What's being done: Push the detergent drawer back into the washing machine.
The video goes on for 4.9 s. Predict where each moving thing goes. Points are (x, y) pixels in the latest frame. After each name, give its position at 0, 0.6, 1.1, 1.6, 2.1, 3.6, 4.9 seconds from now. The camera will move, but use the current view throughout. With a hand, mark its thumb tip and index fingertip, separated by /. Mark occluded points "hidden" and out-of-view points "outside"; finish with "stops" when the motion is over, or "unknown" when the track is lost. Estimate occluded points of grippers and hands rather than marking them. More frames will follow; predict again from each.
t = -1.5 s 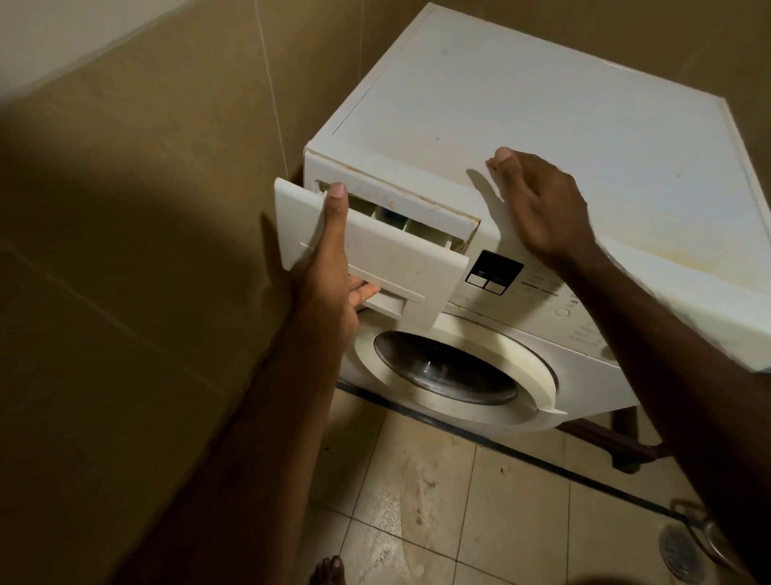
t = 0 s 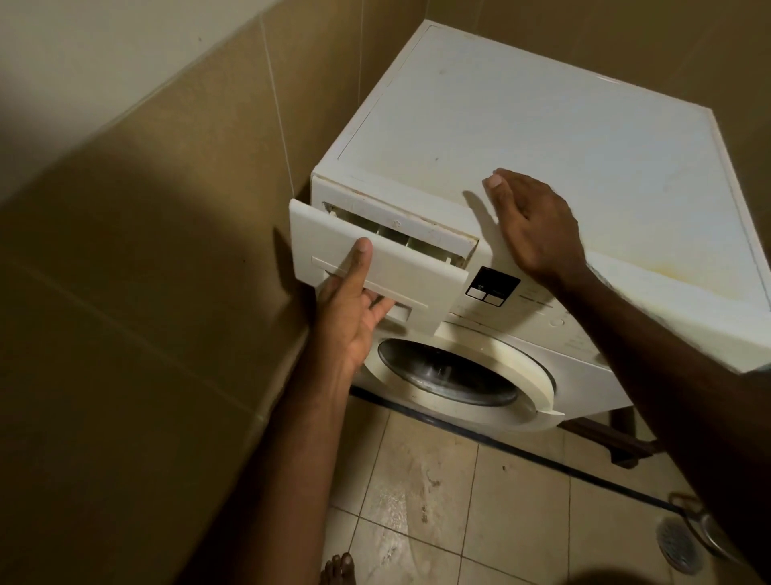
white detergent drawer: (376, 267) (349, 317) (375, 271) (389, 243) (388, 245) (372, 275) (364, 237)
left hand: (369, 257)/(364, 252) (334, 320)/(328, 304) (366, 261)/(361, 255) (375, 229)/(382, 236) (355, 226)/(376, 241) (352, 259)/(359, 260) (504, 215)/(477, 174)
right hand: (502, 176)/(495, 196) (501, 175)/(500, 209) (512, 174)/(496, 197) (512, 177)/(495, 180) (512, 177)/(497, 179) (516, 177)/(494, 182) (627, 200)/(605, 202)

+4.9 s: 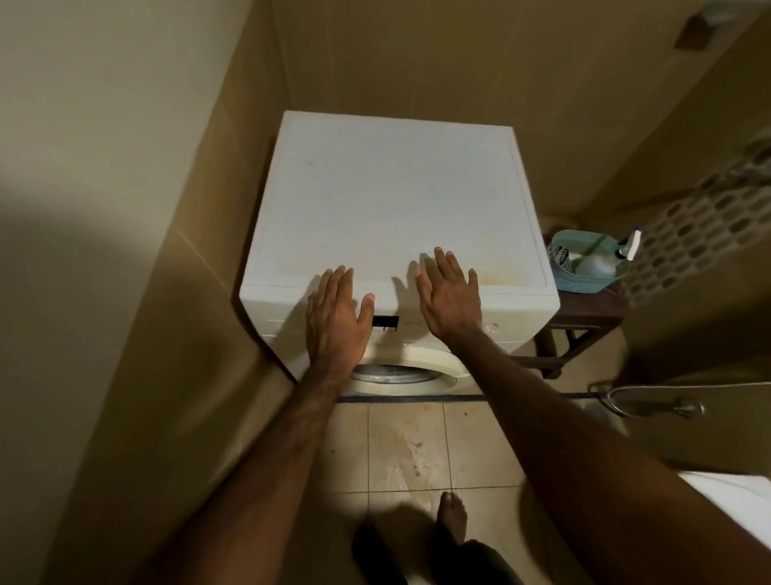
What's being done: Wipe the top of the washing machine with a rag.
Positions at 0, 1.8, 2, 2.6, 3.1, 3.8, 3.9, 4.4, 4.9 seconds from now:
black-and-white checkered rag: (560, 257) (571, 250) (578, 244) (624, 193) (592, 187) (510, 267) (507, 267) (530, 271) (502, 272)
left hand: (367, 297)/(346, 271) (555, 265)/(551, 249) (558, 261)/(555, 247) (599, 182)/(578, 196) (575, 163)/(565, 183) (483, 278)/(480, 269) (463, 282)/(473, 269) (404, 248)/(412, 236) (382, 244)/(401, 236)
right hand: (427, 273)/(431, 257) (573, 270)/(574, 272) (568, 265)/(574, 270) (623, 210)/(612, 204) (611, 189)/(594, 182) (509, 290)/(516, 288) (492, 286)/(512, 274) (515, 288)/(523, 271) (504, 286)/(511, 265)

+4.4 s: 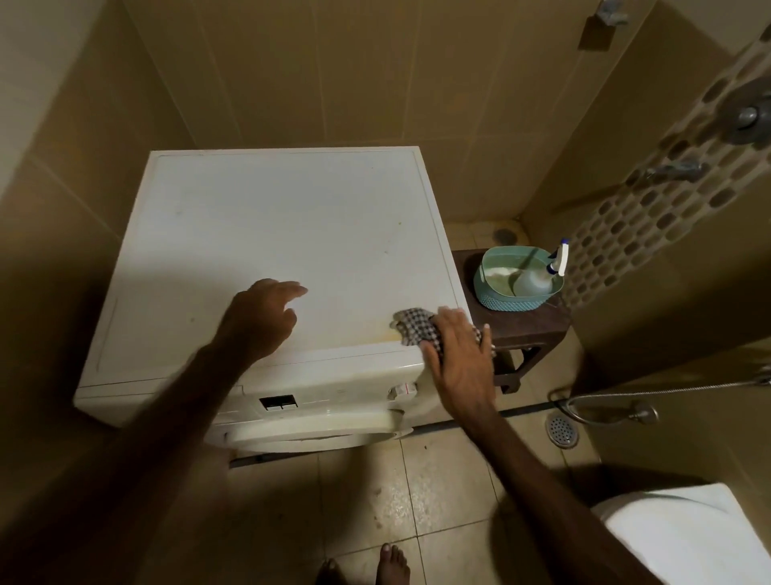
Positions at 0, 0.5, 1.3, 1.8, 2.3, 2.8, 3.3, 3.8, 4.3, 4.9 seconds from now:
black-and-white checkered rag: (429, 329) (402, 336) (366, 311) (302, 316) (183, 311) (130, 324) (280, 332) (372, 324) (430, 307) (473, 304)
left hand: (286, 312)/(300, 292) (261, 309)/(288, 294) (177, 312)/(197, 296) (120, 315)/(144, 302) (86, 307)/(103, 292) (72, 314)/(85, 344) (223, 356)/(238, 342) (280, 327)/(291, 318) (427, 294)/(413, 280) (468, 271)/(467, 255)
right hand: (424, 341)/(434, 317) (410, 342)/(419, 312) (340, 327)/(365, 301) (288, 330)/(314, 302) (149, 330)/(173, 295) (102, 345)/(114, 308) (259, 348)/(278, 318) (363, 336)/(378, 307) (424, 320)/(435, 291) (491, 307)/(491, 298)

